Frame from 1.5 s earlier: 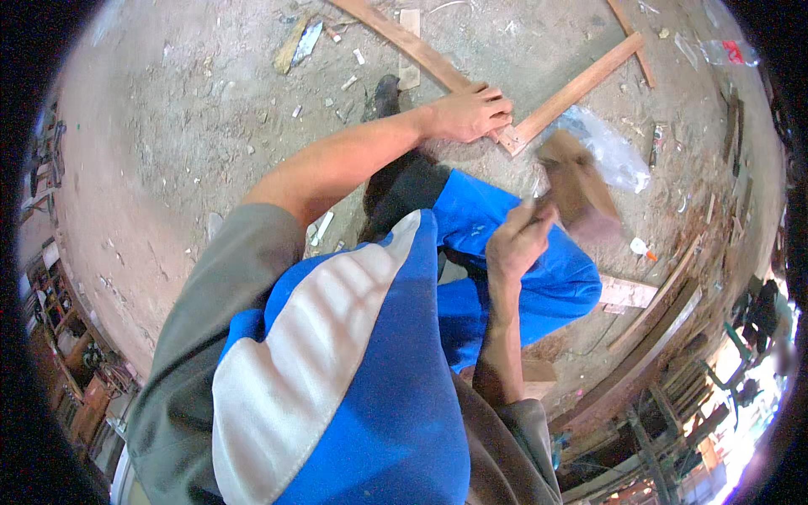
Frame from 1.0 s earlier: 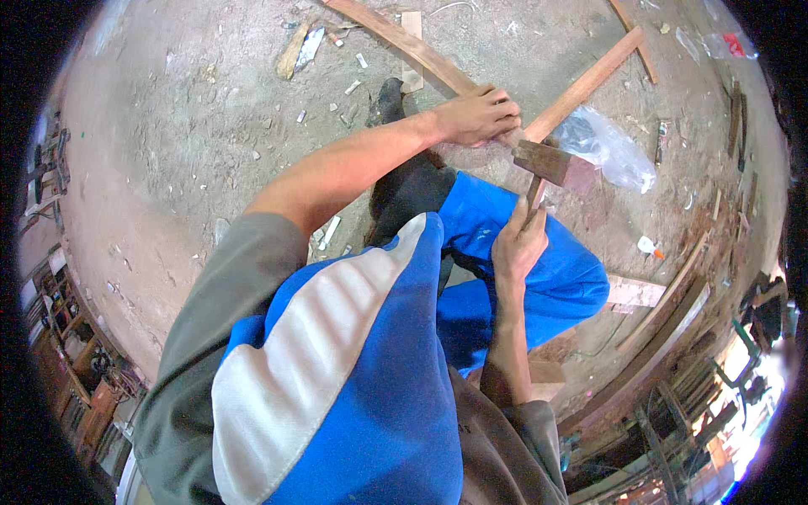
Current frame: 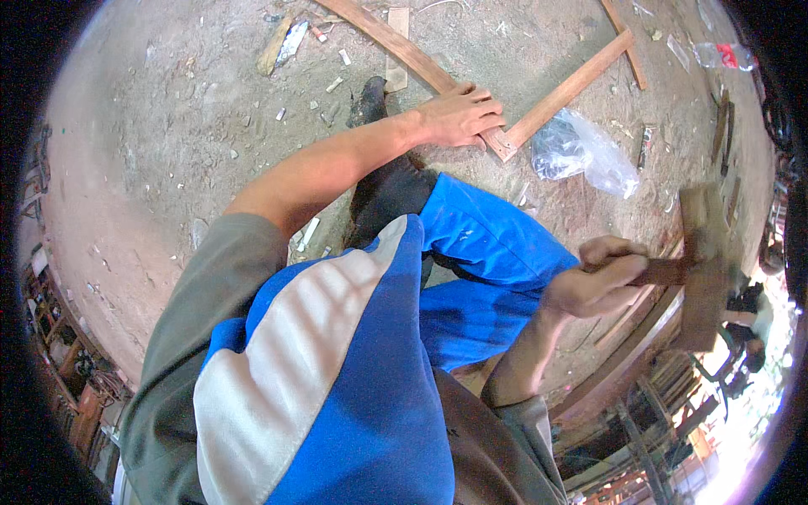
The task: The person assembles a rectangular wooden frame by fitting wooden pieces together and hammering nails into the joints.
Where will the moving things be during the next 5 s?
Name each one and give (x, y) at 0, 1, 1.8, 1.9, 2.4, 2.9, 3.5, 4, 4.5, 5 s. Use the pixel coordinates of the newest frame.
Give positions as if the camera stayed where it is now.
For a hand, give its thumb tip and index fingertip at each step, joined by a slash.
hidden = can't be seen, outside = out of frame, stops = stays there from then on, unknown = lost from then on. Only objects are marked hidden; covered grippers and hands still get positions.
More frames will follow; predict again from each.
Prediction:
wooden mallet: (694, 269) (636, 238) (569, 193) (591, 198) (540, 168) (536, 165) (591, 184) (570, 235) (572, 222) (569, 222)
three-sided wooden frame: (414, 57) (416, 61) (414, 61) (413, 63) (416, 64) (417, 65) (423, 68) (430, 57) hidden outside
left hand: (483, 143)/(502, 126) (484, 146)/(503, 131) (478, 145)/(508, 125) (482, 146)/(516, 123) (484, 147)/(517, 122) (477, 143)/(518, 120) stops
right hand: (630, 248)/(606, 237) (570, 220)/(565, 222) (531, 215)/(527, 213) (550, 217)/(549, 209) (524, 206)/(531, 201) (517, 200)/(524, 196) (586, 210)/(569, 201) (557, 251)/(544, 256) (556, 233)/(546, 245) (555, 230)/(547, 237)

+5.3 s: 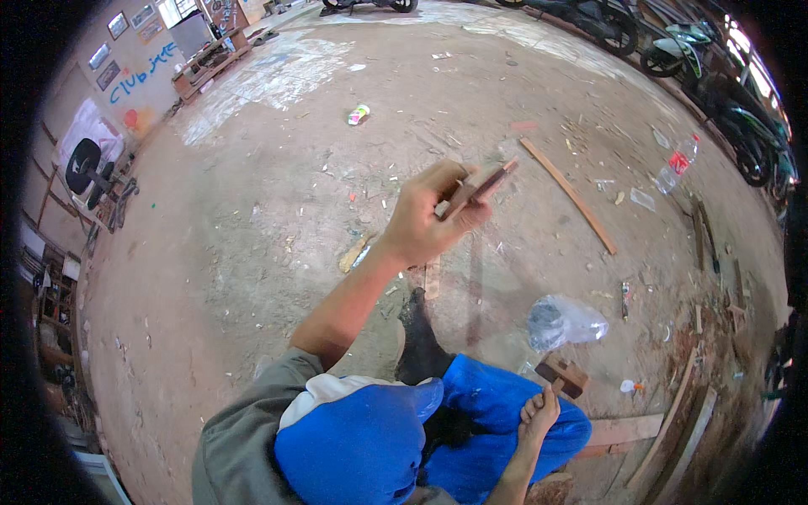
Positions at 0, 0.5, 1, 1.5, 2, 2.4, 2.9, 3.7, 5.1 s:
wooden mallet: (562, 376) (553, 367) (538, 344) (505, 295) (505, 295) (505, 295) (505, 295) (510, 312) (506, 355)
three-sided wooden frame: (454, 206) (479, 291) (486, 308) (451, 292) (445, 289) (443, 281) (438, 286) (438, 307) (433, 301)
left hand: (486, 206)/(477, 182) (528, 337)/(564, 298) (521, 358)/(543, 315) (497, 343)/(509, 291) (490, 362)/(509, 301) (490, 341)/(513, 320) (476, 343)/(484, 324) (449, 399)/(480, 372) (449, 375)/(454, 361)
right hand: (551, 386)/(546, 393) (531, 386)/(531, 387) (513, 342)/(543, 304) (530, 314)/(554, 294) (547, 337)/(556, 317) (532, 364)/(535, 332) (542, 347)/(555, 312) (499, 323)/(488, 329) (533, 398)/(536, 402)

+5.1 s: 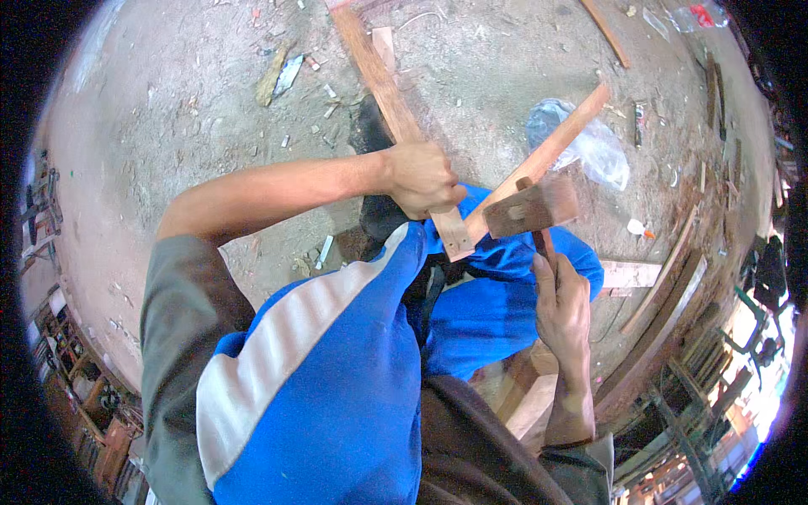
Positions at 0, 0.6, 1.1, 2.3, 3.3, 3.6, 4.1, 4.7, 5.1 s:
wooden mallet: (532, 212) (528, 212) (640, 326) (598, 277) (561, 117) (573, 84) (453, 30) (494, 30) outside
three-sided wooden frame: (394, 111) (390, 102) (384, 140) (378, 97) (359, 34) (352, 25) outside outside outside
left hand: (434, 211)/(437, 191) (421, 197)/(428, 179) (409, 247)/(416, 232) (421, 216)/(428, 198) (366, 82)/(383, 65) (339, 37)/(369, 45) (390, 12)/(381, 19) outside outside
right hand: (558, 262)/(557, 262) (532, 267)/(534, 263) (595, 327)/(573, 335) (583, 330)/(576, 305) (475, 144)/(495, 151) (489, 121)/(519, 104) (472, 89)/(485, 70) (502, 96)/(511, 100) (494, 84)/(471, 113)

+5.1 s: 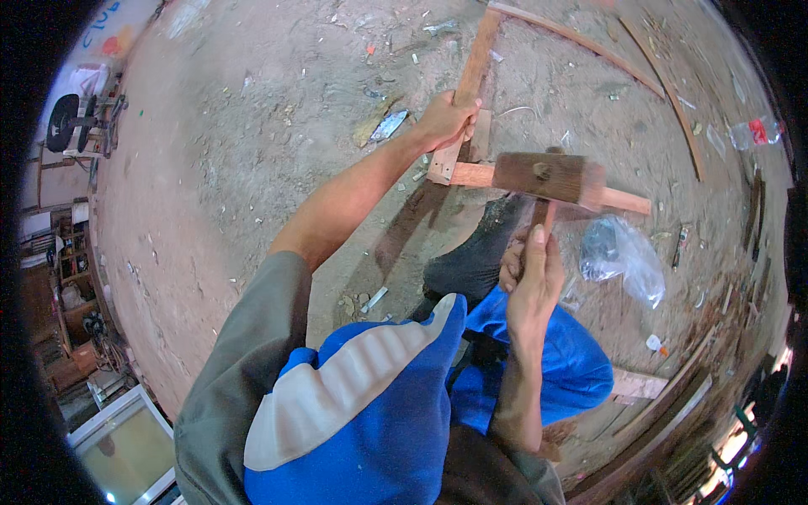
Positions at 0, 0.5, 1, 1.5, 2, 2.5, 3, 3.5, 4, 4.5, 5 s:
wooden mallet: (548, 183) (555, 198) (484, 180) (500, 183) (505, 190) (526, 181) (502, 150) (545, 239) (559, 289) (564, 297) (564, 297)
three-sided wooden frame: (471, 83) (467, 84) (456, 80) (453, 88) (444, 93) (439, 98) (439, 99) (450, 83) (561, 78) (580, 107) (701, 208)
left hand: (482, 102)/(477, 111) (477, 101)/(473, 107) (471, 103)/(468, 108) (465, 108)/(465, 111) (457, 112)/(456, 119) (450, 113)/(451, 120) (449, 111)/(447, 121) (455, 92)/(463, 100) (554, 49)/(607, 76) (549, 80)/(560, 105) (648, 231)/(697, 164)
right hand: (534, 228)/(516, 240) (505, 223)/(492, 231) (478, 231)/(480, 242) (488, 220)/(482, 237) (478, 217)/(475, 227) (480, 207)/(481, 216) (470, 197)/(472, 212) (524, 276)/(511, 288) (548, 309)/(560, 307) (608, 143)/(664, 103) (731, 253)/(761, 216)

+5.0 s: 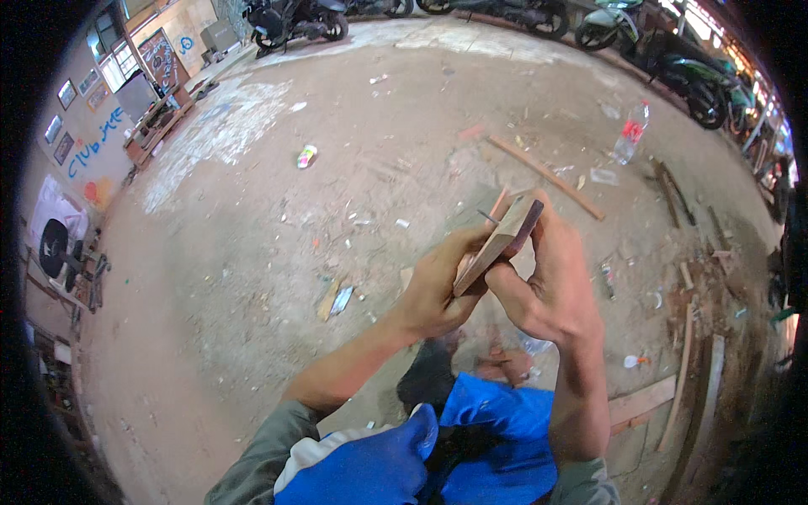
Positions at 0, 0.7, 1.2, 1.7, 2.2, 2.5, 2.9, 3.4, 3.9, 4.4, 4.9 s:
three-sided wooden frame: (486, 252) (453, 247) (438, 260) (464, 286) (465, 305) (477, 302) (464, 291) (410, 318) (411, 338) (361, 331) (386, 242)
left hand: (486, 285)/(484, 231) (461, 268)/(467, 244) (478, 268)/(480, 245) (502, 293)/(518, 270) (502, 319)/(521, 303) (504, 318)/(528, 301) (494, 308)/(515, 291) (481, 343)/(472, 316) (475, 365)/(452, 343) (389, 368)/(380, 331) (435, 273)/(421, 245)
right hand: (495, 259)/(510, 225) (457, 254)/(491, 204) (573, 218)/(576, 184) (648, 298)/(656, 273) (591, 399)/(598, 354) (591, 392)/(627, 354) (588, 364)/(613, 330) (529, 349)/(548, 330) (520, 371)/(545, 347) (460, 388)/(470, 338) (487, 322)/(515, 283)

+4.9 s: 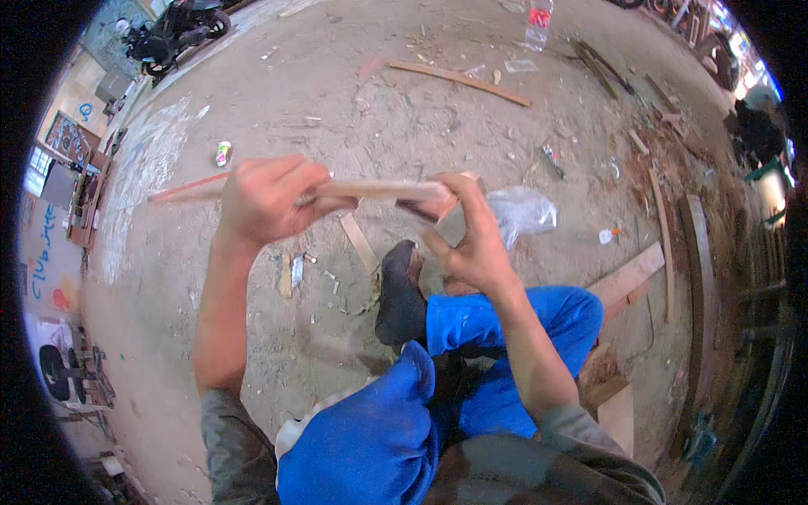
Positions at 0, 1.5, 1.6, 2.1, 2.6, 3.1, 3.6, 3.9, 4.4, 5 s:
wooden mallet: (458, 285) (475, 281) (473, 283) (489, 261) (538, 238) (477, 171) (518, 148) (494, 150) (483, 207) (498, 169)
three-sided wooden frame: (284, 191) (277, 152) (277, 205) (353, 299) (379, 285) stops
left hand: (342, 202)/(318, 180) (361, 161)/(347, 145) (350, 222)/(341, 200) (405, 298)/(402, 290) (448, 285)/(439, 272) (447, 285)/(440, 275) (446, 281)/(441, 274) (448, 279)/(443, 278) stops
right hand: (421, 234)/(434, 183) (474, 293)/(506, 271) (471, 300)/(503, 280) (483, 283)/(501, 255) (550, 277)/(555, 254) (510, 212)/(510, 202) (519, 205)/(519, 202) (522, 209)/(519, 196) (510, 232)/(509, 221) (495, 222)/(492, 215)

